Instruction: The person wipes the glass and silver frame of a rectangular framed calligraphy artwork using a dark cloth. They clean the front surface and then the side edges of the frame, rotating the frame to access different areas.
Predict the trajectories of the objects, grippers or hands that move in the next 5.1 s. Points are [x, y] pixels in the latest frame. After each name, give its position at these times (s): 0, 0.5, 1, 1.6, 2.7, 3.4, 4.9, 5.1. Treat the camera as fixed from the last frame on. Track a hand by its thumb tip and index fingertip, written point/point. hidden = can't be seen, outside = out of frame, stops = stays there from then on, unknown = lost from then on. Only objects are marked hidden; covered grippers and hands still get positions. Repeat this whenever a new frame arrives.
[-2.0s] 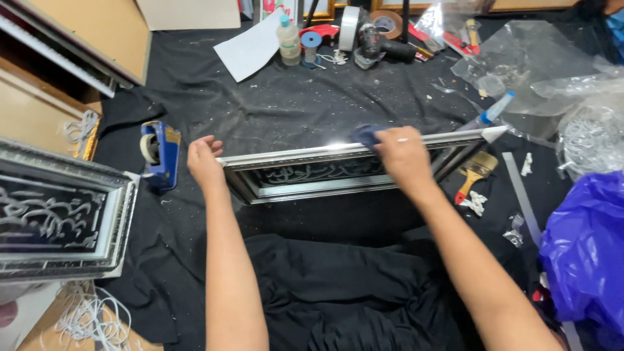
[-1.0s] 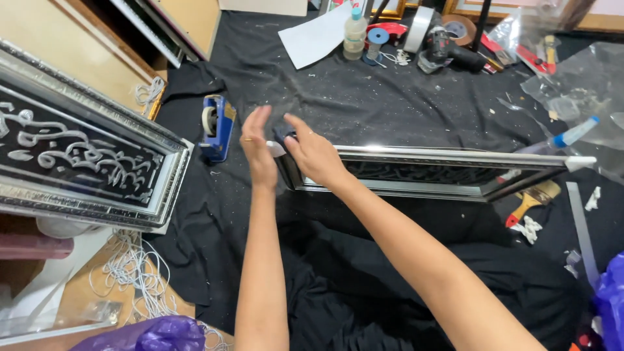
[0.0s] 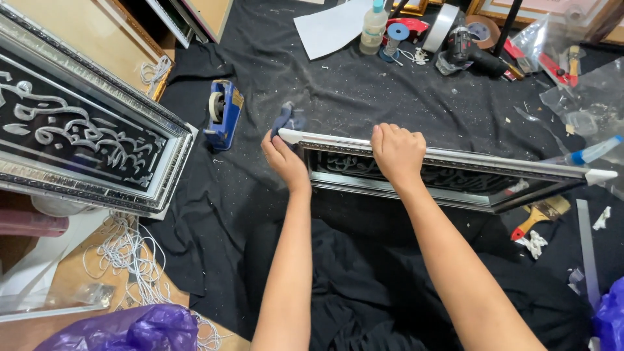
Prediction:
dark blue cloth: [284, 121] [289, 129] [283, 147] [292, 180] [284, 159] [274, 135] outside [568, 179]
left hand: [274, 142]/[274, 137] [274, 151]/[280, 139] [285, 158]/[280, 147] [290, 184]/[291, 171] [285, 172]/[286, 165] [273, 148]/[267, 132] [394, 126]/[385, 134] [442, 139]/[418, 143]
right hand: [377, 129]/[382, 138] [379, 126]/[383, 137] [379, 125]/[384, 135] [379, 124]/[383, 134] [378, 125]/[382, 136] [377, 129]/[380, 139] outside [574, 186]/[582, 170]

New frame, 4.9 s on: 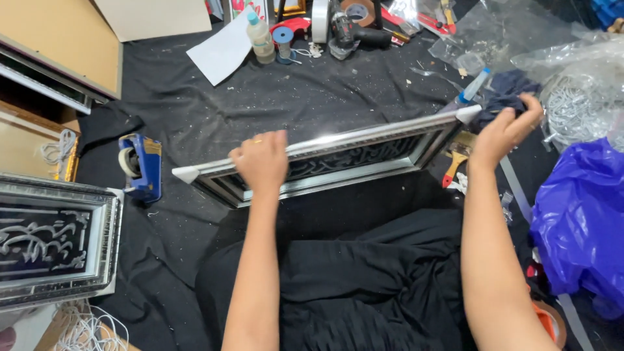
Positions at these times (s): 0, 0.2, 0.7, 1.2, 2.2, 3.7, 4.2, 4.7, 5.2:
silver framed calligraphy artwork: [327, 160] [331, 158] [331, 159] [333, 151] [306, 91] [328, 155] [325, 152] [332, 150] [336, 155]
dark blue cloth: [505, 95] [460, 123] [428, 163] [423, 164] [412, 121] [347, 122] [347, 121] [226, 118] [247, 128]
left hand: [280, 132]/[280, 140] [326, 129]/[308, 139] [353, 157]/[331, 138] [354, 138]/[343, 124] [263, 125]/[253, 128] [291, 177]/[302, 179] [191, 156]/[174, 164] [189, 136]/[184, 140] [191, 143]/[191, 143]
right hand: [502, 111]/[513, 92] [465, 127]/[467, 111] [430, 167]/[425, 159] [439, 153]/[428, 155] [417, 80]/[413, 83] [338, 126]/[349, 120] [349, 119]/[352, 110] [224, 140]/[220, 135] [231, 146]/[228, 141]

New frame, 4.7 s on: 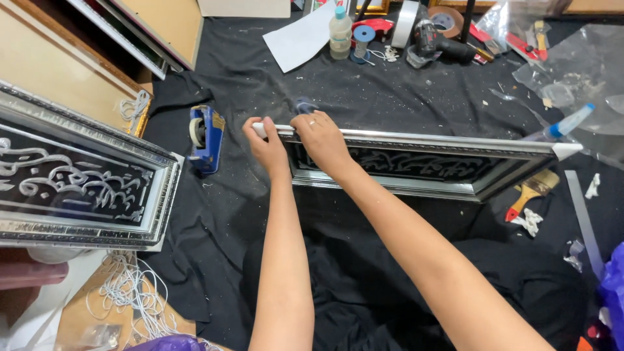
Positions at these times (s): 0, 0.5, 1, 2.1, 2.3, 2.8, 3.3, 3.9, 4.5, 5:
dark blue cloth: [305, 108] [322, 122] [310, 139] [487, 142] [437, 134] [502, 137] [563, 147] [575, 147] [570, 150] [466, 143]
left hand: [265, 118]/[258, 122] [265, 126]/[264, 125] [251, 134]/[263, 126] [418, 148]/[403, 143] [415, 152]/[400, 145] stops
right hand: [298, 129]/[296, 124] [302, 137]/[302, 131] [308, 138]/[311, 131] [491, 140]/[496, 138] [431, 152]/[433, 142] [505, 145]/[502, 140] [584, 144]/[578, 142] [607, 145]/[594, 142] [601, 143]/[586, 144] [468, 139]/[469, 141]

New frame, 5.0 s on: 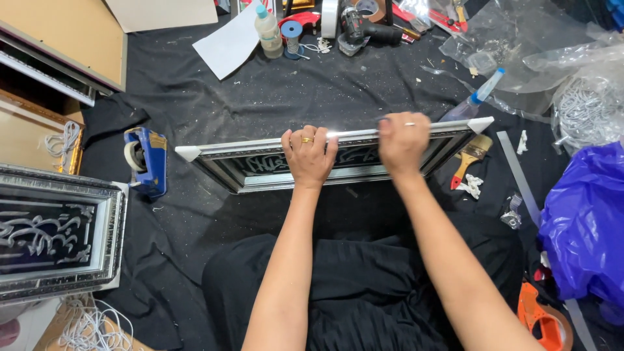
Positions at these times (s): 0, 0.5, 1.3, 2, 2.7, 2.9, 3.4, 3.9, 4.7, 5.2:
silver framed calligraphy artwork: [333, 159] [331, 157] [335, 159] [334, 158] [332, 157] [333, 158] [333, 160] [331, 155] [338, 148] [337, 145]
dark blue cloth: [384, 125] [424, 124] [213, 145] [340, 126] [433, 121] [390, 127] [238, 141] [294, 134] [438, 163] [445, 157]
left hand: [337, 137]/[323, 137] [332, 136]/[323, 132] [160, 139]/[178, 113] [316, 126]/[309, 125] [315, 127]/[307, 130] [310, 130]/[309, 121] [198, 167]/[219, 138] [263, 143]/[272, 127] [381, 119]/[368, 119] [383, 120]/[370, 119]
right hand: [383, 121]/[388, 122] [428, 121]/[425, 116] [212, 155]/[208, 147] [345, 139]/[338, 128] [434, 130]/[425, 118] [394, 137]/[385, 124] [251, 158]/[237, 144] [298, 138]/[295, 129] [458, 139]/[450, 134] [459, 137]/[449, 139]

